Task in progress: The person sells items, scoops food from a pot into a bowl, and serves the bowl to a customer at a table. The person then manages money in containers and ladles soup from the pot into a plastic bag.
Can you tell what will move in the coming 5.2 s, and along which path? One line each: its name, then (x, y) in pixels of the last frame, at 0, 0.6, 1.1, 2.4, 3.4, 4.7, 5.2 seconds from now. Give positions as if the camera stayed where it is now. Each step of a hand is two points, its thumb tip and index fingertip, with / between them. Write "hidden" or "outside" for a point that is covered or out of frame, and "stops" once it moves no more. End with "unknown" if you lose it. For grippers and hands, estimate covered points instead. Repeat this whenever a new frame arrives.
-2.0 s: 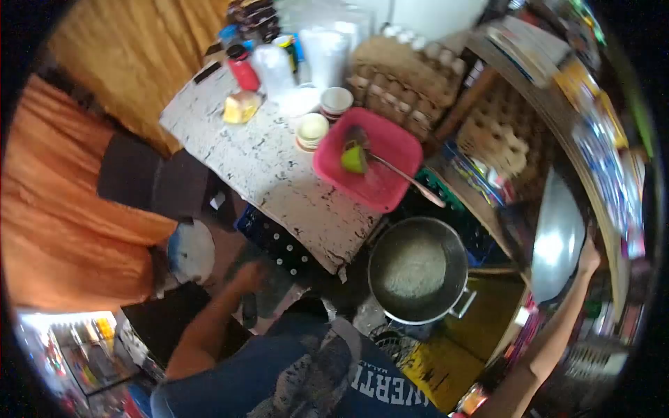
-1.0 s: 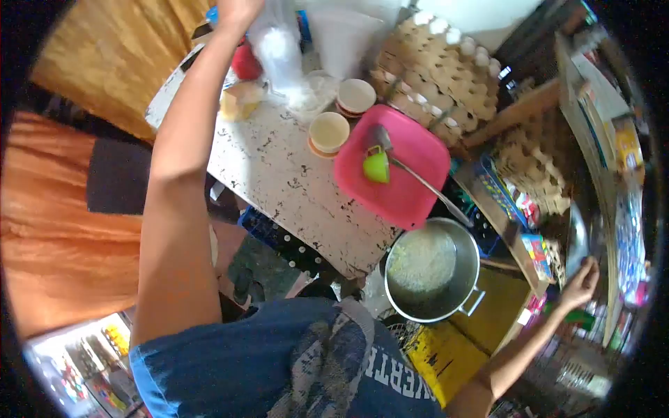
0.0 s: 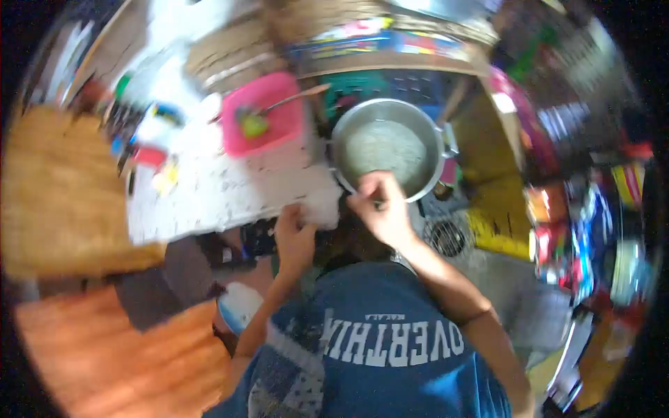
large metal pot lid: (439, 7) (439, 7) hidden outside (426, 146) (333, 159) (333, 159)
clear plastic bag: (319, 199) (429, 208) (445, 258) (233, 241) (289, 285) (204, 210) (156, 126)
left hand: (316, 223)/(313, 209) (402, 184)/(404, 195) (427, 273)/(432, 270) (230, 263)/(217, 257) (296, 301)/(284, 294) (185, 197)/(187, 204) (145, 135)/(147, 135)
right hand: (352, 205)/(358, 184) (453, 263)/(463, 248) (470, 274)/(473, 268) outside (435, 136)/(442, 122) (205, 185)/(203, 183) (153, 116)/(151, 116)

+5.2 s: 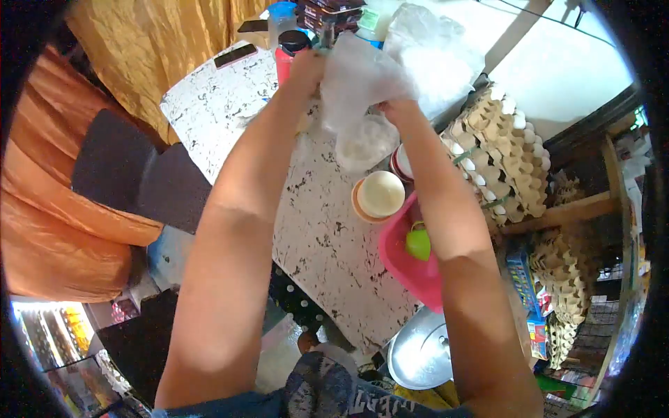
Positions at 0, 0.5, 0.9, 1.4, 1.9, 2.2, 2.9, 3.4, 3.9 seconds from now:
clear plastic bag: (358, 78) (352, 103) (335, 116) (335, 116) hidden hidden hidden hidden hidden
left hand: (330, 61)/(329, 62) (327, 106)/(323, 112) (291, 342)/(285, 332) outside outside outside outside unknown
right hand: (378, 72)/(374, 66) (377, 119)/(380, 116) (409, 299)/(399, 295) (330, 392)/(334, 388) outside outside outside outside unknown

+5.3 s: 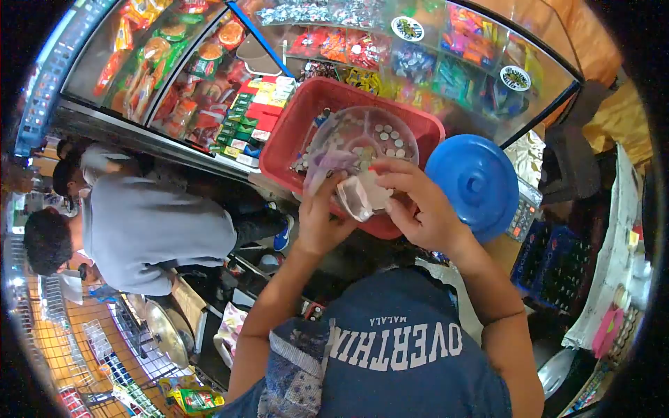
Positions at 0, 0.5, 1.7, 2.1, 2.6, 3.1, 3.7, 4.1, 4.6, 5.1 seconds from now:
red and white cigarette pack: (363, 193) (302, 252) hidden hidden hidden hidden hidden hidden hidden hidden
purple banknote: (329, 165) (273, 239) hidden outside (245, 362) (348, 227) hidden hidden hidden hidden
blue plastic lid: (473, 185) (461, 185) (465, 168) (467, 192) (504, 188) (544, 207) (472, 188) (464, 181) (465, 203) (465, 203)
left hand: (359, 212)/(339, 172) (307, 259)/(281, 242) outside outside (260, 367)/(261, 365) (345, 233)/(324, 220) (342, 162)/(340, 159) (368, 157)/(365, 159) (382, 162)/(372, 155) (361, 148)/(359, 141)
right hand: (391, 201)/(379, 182) (468, 192)/(464, 175) (467, 169)/(462, 157) (470, 197)/(466, 183) (505, 194)/(502, 179) (549, 215)/(548, 204) (477, 191)/(475, 180) (455, 167)/(453, 156) (385, 151)/(382, 143) (261, 128)/(255, 120)

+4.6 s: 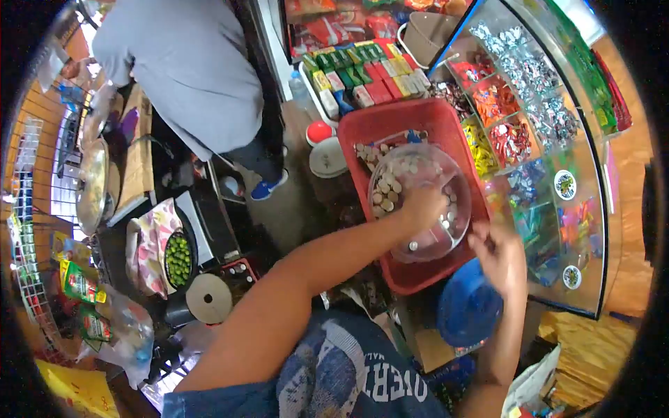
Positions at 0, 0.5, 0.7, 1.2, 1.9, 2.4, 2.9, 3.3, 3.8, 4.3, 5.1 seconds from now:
red and white cigarette pack: (363, 96) (367, 96) (367, 96) hidden hidden hidden (211, 369) (162, 404) outside stops
small bunch of coins: hidden hidden hidden (208, 339) (229, 397) outside hidden hidden hidden hidden hidden
left hand: (435, 223)/(433, 210) (437, 201)/(439, 193) (406, 229)/(411, 221) (211, 342)/(207, 339) (226, 393)/(225, 389) outside/(171, 416) (121, 397)/(121, 397) (114, 391)/(114, 390) outside outside outside
right hand: (477, 242)/(480, 233) (373, 93)/(372, 79) (375, 93)/(376, 85) (377, 73)/(373, 66) (370, 77)/(372, 67) (377, 46)/(390, 30) (203, 377)/(201, 361) (159, 412)/(151, 399) outside outside (133, 417)/(143, 416)

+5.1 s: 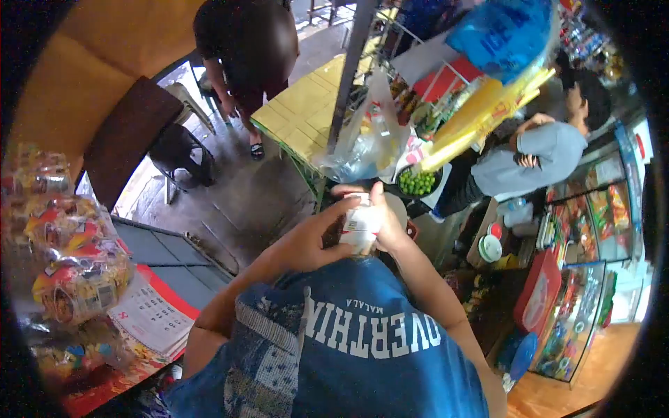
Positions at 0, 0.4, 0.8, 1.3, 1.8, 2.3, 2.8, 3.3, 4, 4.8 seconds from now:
red and white cigarette pack: (361, 223) (293, 212) (293, 207) (268, 206) (265, 210) (255, 202) (250, 193) (224, 215) (211, 215) (328, 226)
piece of foil wrapper: hidden hidden (305, 152) (294, 190) (288, 187) (278, 172) (269, 158) hidden hidden hidden
single cigarette: hidden hidden hidden hidden hidden hidden (255, 179) (233, 66) (224, 52) hidden
left hand: (350, 249)/(358, 201) (304, 229)/(296, 192) (302, 222)/(284, 188) (284, 220)/(264, 182) (279, 232)/(265, 194) (270, 222)/(251, 185) (265, 211)/(241, 178) (238, 235)/(211, 203) (225, 229)/(200, 200) (325, 223)/(326, 205)
right hand: (379, 181)/(338, 192) (311, 210)/(310, 201) (320, 155)/(315, 152) (283, 208)/(285, 197) (277, 207)/(282, 196) (273, 190)/(279, 179) (256, 179)/(261, 172) (234, 62)/(238, 63) (226, 58)/(232, 62) (334, 206)/(331, 206)

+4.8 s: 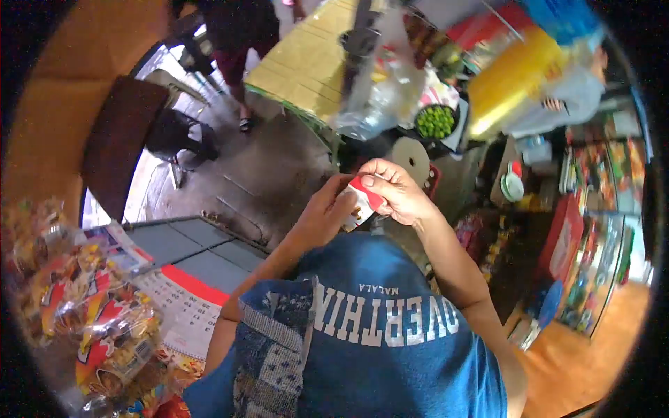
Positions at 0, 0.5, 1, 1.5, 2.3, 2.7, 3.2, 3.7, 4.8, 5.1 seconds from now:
red and white cigarette pack: (362, 202) (468, 229) (485, 246) (460, 269) (511, 273) (544, 268) (584, 217) (579, 185) stops
piece of foil wrapper: hidden (487, 221) (500, 240) (480, 264) (527, 273) (549, 271) (589, 231) hidden hidden hidden
left hand: (357, 199)/(354, 175) (465, 250)/(458, 205) (486, 262)/(483, 230) (458, 289)/(459, 245) (501, 286)/(515, 251) (539, 277)/(549, 248) (551, 240)/(559, 222) (554, 200)/(555, 189) (575, 187)/(580, 175) (575, 187)/(582, 177)
right hand: (365, 179)/(362, 178) (480, 220)/(476, 217) (496, 235)/(492, 234) (471, 261)/(471, 256) (524, 270)/(520, 265) (547, 272)/(548, 263) (588, 224)/(588, 226) (579, 187)/(582, 187) (576, 186)/(578, 188) (580, 188)/(581, 194)

